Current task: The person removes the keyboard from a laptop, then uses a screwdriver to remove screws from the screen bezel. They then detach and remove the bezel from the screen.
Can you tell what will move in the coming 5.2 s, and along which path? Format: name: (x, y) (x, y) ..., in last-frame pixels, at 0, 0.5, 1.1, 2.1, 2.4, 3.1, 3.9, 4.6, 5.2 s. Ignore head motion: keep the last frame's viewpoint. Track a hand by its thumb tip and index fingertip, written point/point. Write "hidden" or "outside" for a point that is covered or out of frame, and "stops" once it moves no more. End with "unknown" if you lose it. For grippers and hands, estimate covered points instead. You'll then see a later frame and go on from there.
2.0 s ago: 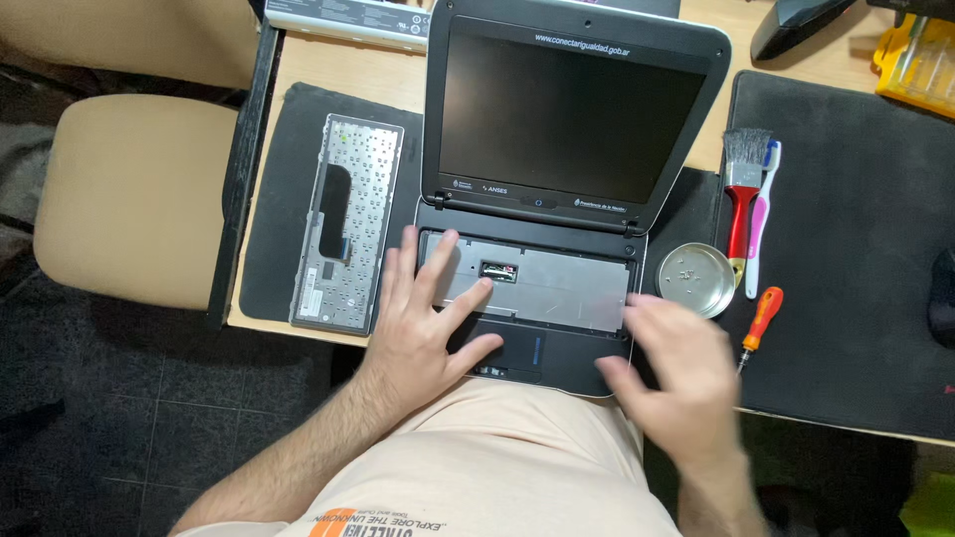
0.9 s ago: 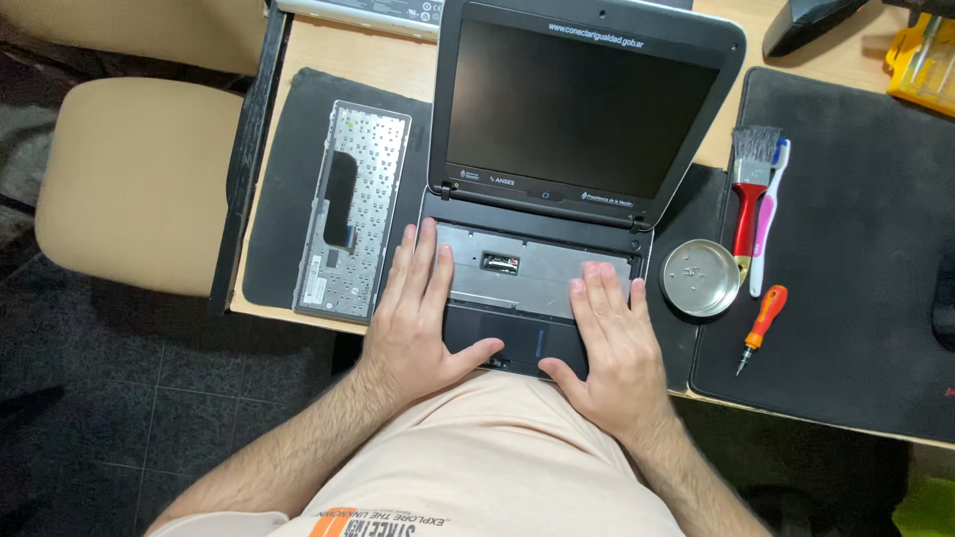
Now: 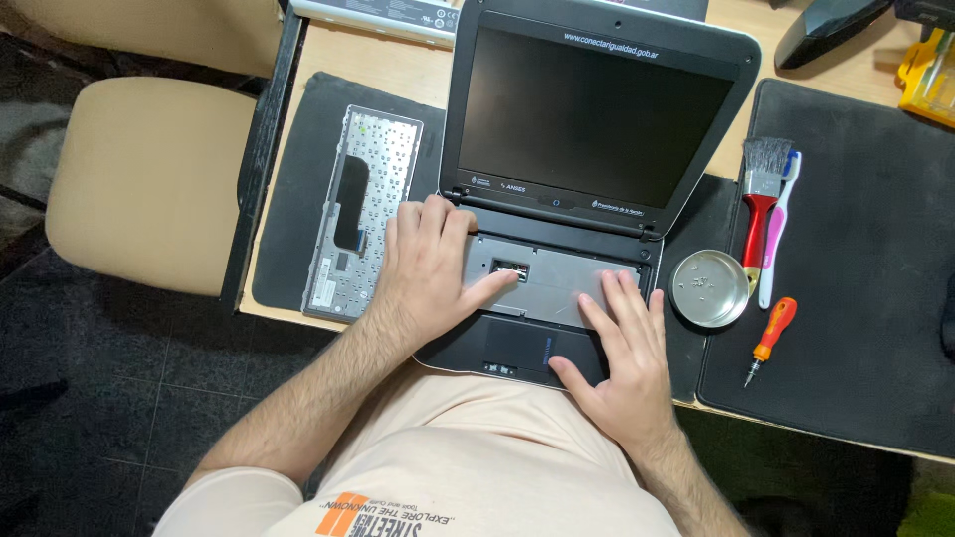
silver metal cover plate: (543, 282) (544, 282) (547, 281) (549, 295) (551, 327) (534, 324) (547, 291) (485, 312) (342, 213)
left hand: (513, 274)/(473, 230) (501, 256)/(465, 238) (504, 259)/(469, 237) (513, 280)/(478, 258) (493, 323)/(466, 308) (429, 270)/(448, 278) (431, 320)/(431, 328) (392, 349)/(412, 360) (281, 267)/(282, 219)
right hand: (550, 356)/(579, 297) (573, 333)/(589, 305) (561, 349)/(572, 310) (589, 355)/(607, 335) (622, 343)/(624, 346) (642, 335)/(656, 305) (646, 304)/(675, 259) (568, 245)/(581, 210) (506, 299)/(506, 241)

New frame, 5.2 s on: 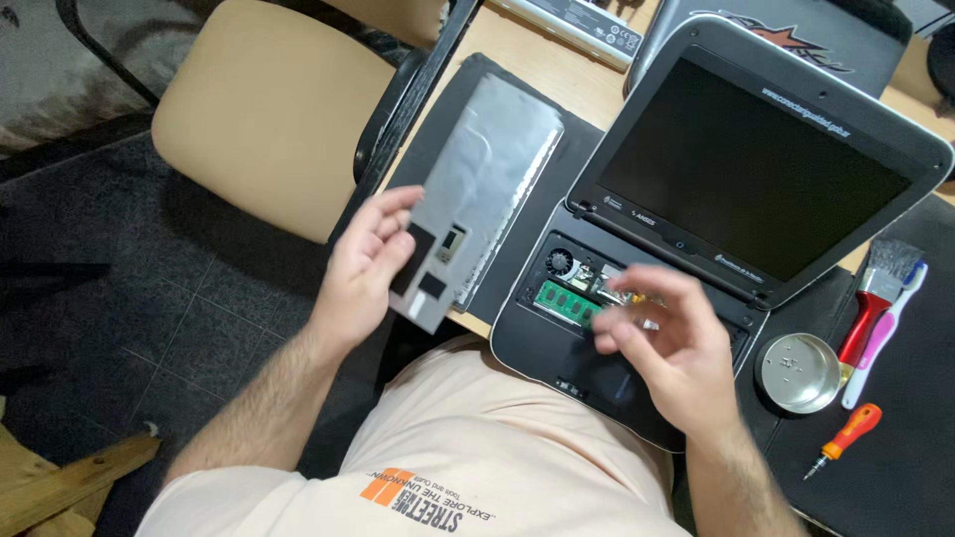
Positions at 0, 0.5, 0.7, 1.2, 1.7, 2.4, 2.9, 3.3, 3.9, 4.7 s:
laptop keyboard: (488, 204) (488, 204) (488, 204) (490, 199) (449, 146) (434, 159) (439, 158) (444, 157) (438, 152) (432, 165)
left hand: (407, 233)/(419, 188) (427, 223)/(432, 175) (439, 234)/(434, 190) (492, 285)/(452, 219) (409, 220)/(398, 213) (440, 248)/(391, 182) (439, 234)/(416, 181) (443, 237)/(427, 186) (442, 231)/(452, 187) (543, 292)/(557, 250)
right hand: (615, 326)/(631, 270) (620, 355)/(620, 337) (616, 357)/(614, 337) (614, 356)/(613, 338) (615, 357)/(613, 337) (615, 357)/(612, 338) (612, 357)/(611, 339) (616, 356)/(611, 339) (609, 354)/(605, 335) (719, 398)/(710, 401)

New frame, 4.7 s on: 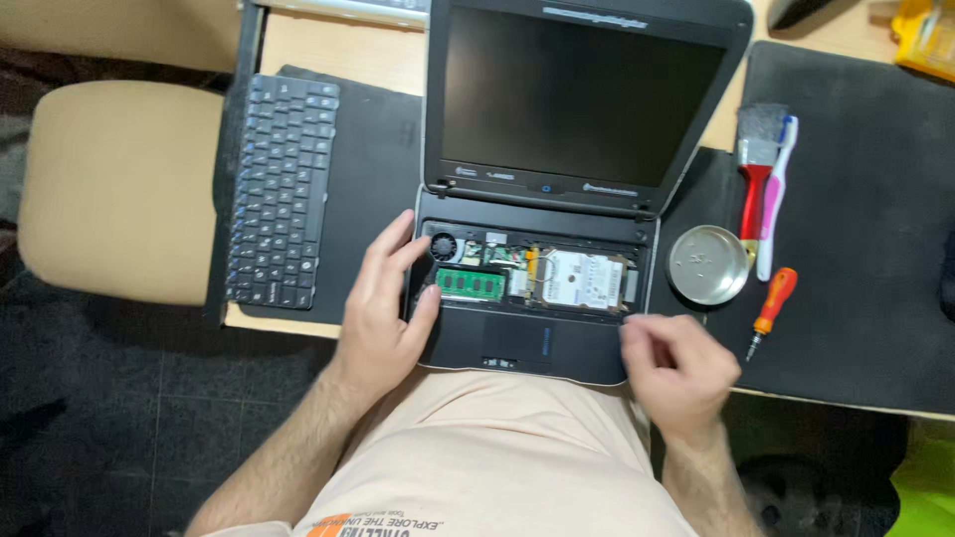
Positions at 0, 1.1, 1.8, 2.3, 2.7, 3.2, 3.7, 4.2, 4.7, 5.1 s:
open black laptop: (548, 189) (547, 195) (539, 317) (535, 373) (533, 372) (526, 369) (526, 359) stops
orange-red screwdriver: (771, 309) (647, 379) (774, 494) (770, 516) (766, 533) (755, 509) (734, 294) (699, 206) (684, 207) (685, 204)
left hand: (429, 285)/(426, 239) (426, 183)/(424, 136) (410, 290)/(417, 243) (420, 341)/(419, 300) (410, 332)/(422, 312) (417, 330)/(406, 307) (516, 240)/(528, 208) (535, 206)/(546, 205) stops
right hand: (637, 321)/(630, 328) (614, 380)/(625, 342) (723, 499)/(715, 485) (695, 494)/(727, 523) (731, 525)/(692, 481) (691, 495)/(672, 480) (738, 313)/(673, 309) (677, 202)/(695, 172) (669, 198)/(674, 176) (677, 197)/(683, 173)

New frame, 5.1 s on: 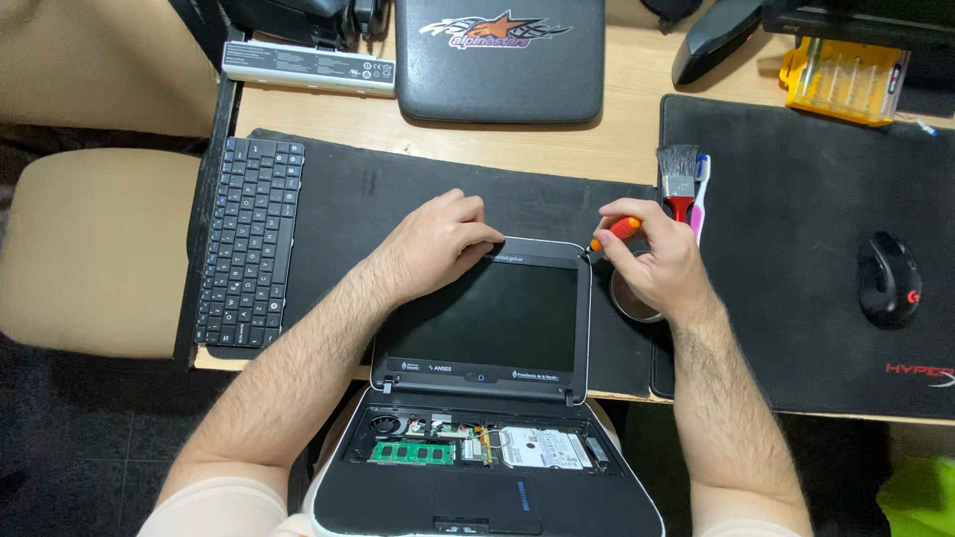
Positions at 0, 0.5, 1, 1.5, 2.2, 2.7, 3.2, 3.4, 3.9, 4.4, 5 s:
orange-red screwdriver: (613, 234) (610, 240) (618, 238) (612, 239) (611, 239) (609, 232) (609, 239) (607, 233) (635, 216) (617, 221) (673, 219)
right hand: (606, 229)/(608, 208) (602, 244)/(615, 223) (620, 235)/(627, 216) (626, 228)/(617, 225) (621, 225)/(609, 221) (632, 215)/(600, 204) (609, 242)/(604, 219) (628, 218)/(591, 206) (666, 196)/(624, 185) (636, 206)/(615, 206) (650, 236)/(651, 236)

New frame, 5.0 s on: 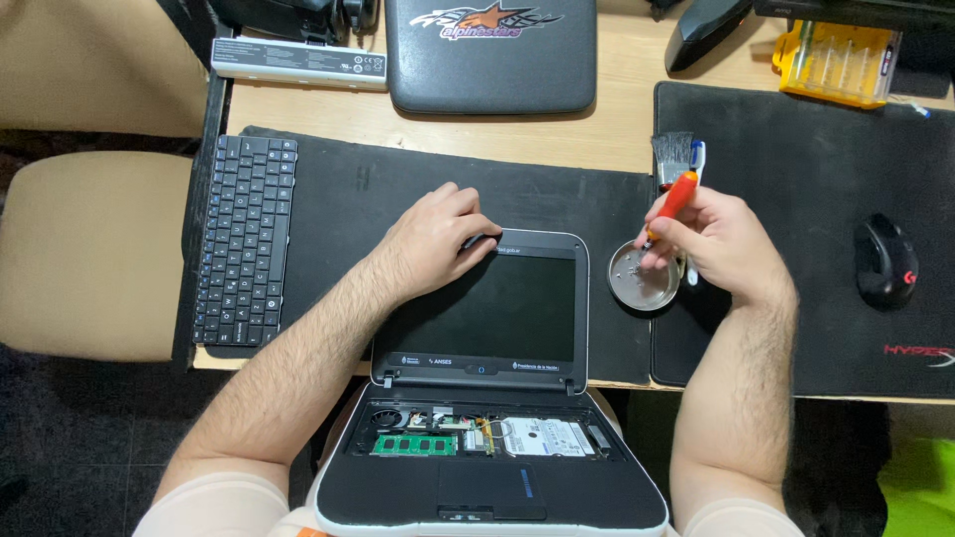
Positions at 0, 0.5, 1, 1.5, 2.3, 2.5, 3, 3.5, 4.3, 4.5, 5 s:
orange-red screwdriver: (671, 206) (671, 201) (412, 196) (414, 190) (372, 224) (383, 217) (397, 210) (400, 209) (400, 204) (410, 204) (402, 202)
left hand: (494, 243)/(496, 234) (458, 226)/(460, 221) (394, 226)/(408, 220) (390, 227)/(403, 225) (389, 238)/(387, 233) (391, 224)/(390, 232) stops
right hand: (649, 224)/(649, 223) (649, 212)/(649, 213) (402, 217)/(401, 178) (401, 203)/(411, 175) (377, 216)/(347, 219) (376, 217)/(361, 207) (398, 193)/(386, 177) (393, 198)/(388, 186) (406, 184)/(385, 182) (403, 193)/(405, 179) (410, 181)/(385, 172)

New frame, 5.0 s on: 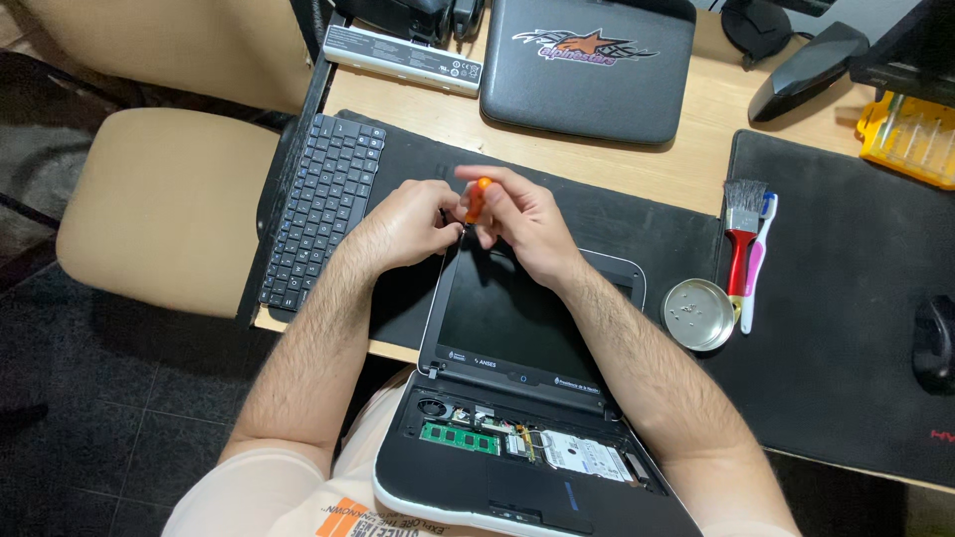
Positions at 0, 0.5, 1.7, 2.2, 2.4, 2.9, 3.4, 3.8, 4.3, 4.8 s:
orange-red screwdriver: (476, 203) (486, 197) (478, 204) (487, 198) (487, 197) (505, 191) (694, 224) (786, 288) (659, 389) (643, 402)
right hand: (488, 185)/(465, 172) (502, 175)/(476, 160) (481, 195)/(473, 183) (478, 196)/(470, 179) (479, 195)/(471, 179) (506, 174)/(493, 164) (659, 243)/(660, 213) (756, 287)/(753, 288) (634, 396)/(689, 354) (620, 400)/(648, 381)

